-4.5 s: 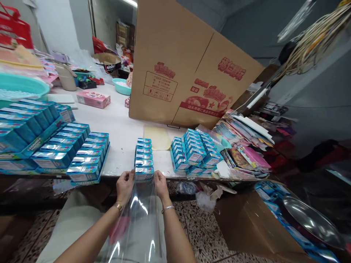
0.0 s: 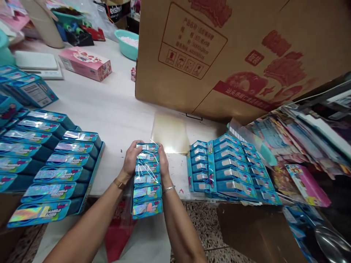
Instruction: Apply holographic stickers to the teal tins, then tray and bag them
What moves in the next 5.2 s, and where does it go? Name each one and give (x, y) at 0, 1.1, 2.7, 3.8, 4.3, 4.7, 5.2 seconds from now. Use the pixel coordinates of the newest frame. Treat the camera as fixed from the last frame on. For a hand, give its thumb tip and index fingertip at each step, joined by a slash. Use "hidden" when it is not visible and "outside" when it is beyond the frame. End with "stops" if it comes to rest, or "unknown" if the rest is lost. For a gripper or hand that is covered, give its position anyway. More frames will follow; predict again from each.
tray of teal tins: (147, 180) (128, 133) (129, 127) stops
clear plastic bag: (146, 180) (129, 135) (129, 130) stops
clear plastic bag: hidden hidden (177, 128) hidden outside hidden hidden
left hand: (144, 147)/(144, 145) (131, 107)/(124, 109) (81, 250)/(103, 211) unknown
right hand: (161, 146)/(153, 146) (134, 127)/(136, 120) (184, 136)/(176, 139) unknown

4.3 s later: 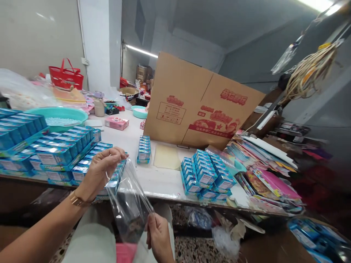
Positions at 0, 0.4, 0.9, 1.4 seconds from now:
clear plastic bag: (130, 203) (127, 212) (13, 235) (89, 244)
left hand: (121, 156)/(119, 160) (114, 158)/(113, 162) (110, 157)/(107, 162) (93, 195)/(99, 193)
right hand: (150, 212)/(147, 229) (164, 234)/(146, 235) (163, 160)/(145, 155) (127, 186)/(123, 194)

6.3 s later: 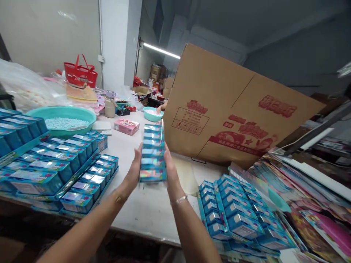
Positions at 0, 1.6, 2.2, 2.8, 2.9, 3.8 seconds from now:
tray of teal tins: (92, 183) (92, 183) (92, 183) (99, 183) (100, 183) (150, 211)
clear plastic bag: hidden hidden hidden (179, 198) (178, 198) outside
left hand: (137, 149)/(148, 144) (133, 151)/(137, 154) (90, 216)/(52, 207) (102, 209)/(72, 211) (108, 203)/(66, 209) (119, 225)/(137, 220)

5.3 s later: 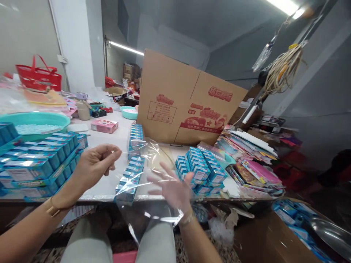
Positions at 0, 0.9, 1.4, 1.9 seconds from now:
clear plastic bag: (148, 194) (126, 217) (116, 256) outside
left hand: (123, 155)/(120, 157) (110, 172)/(108, 175) unknown

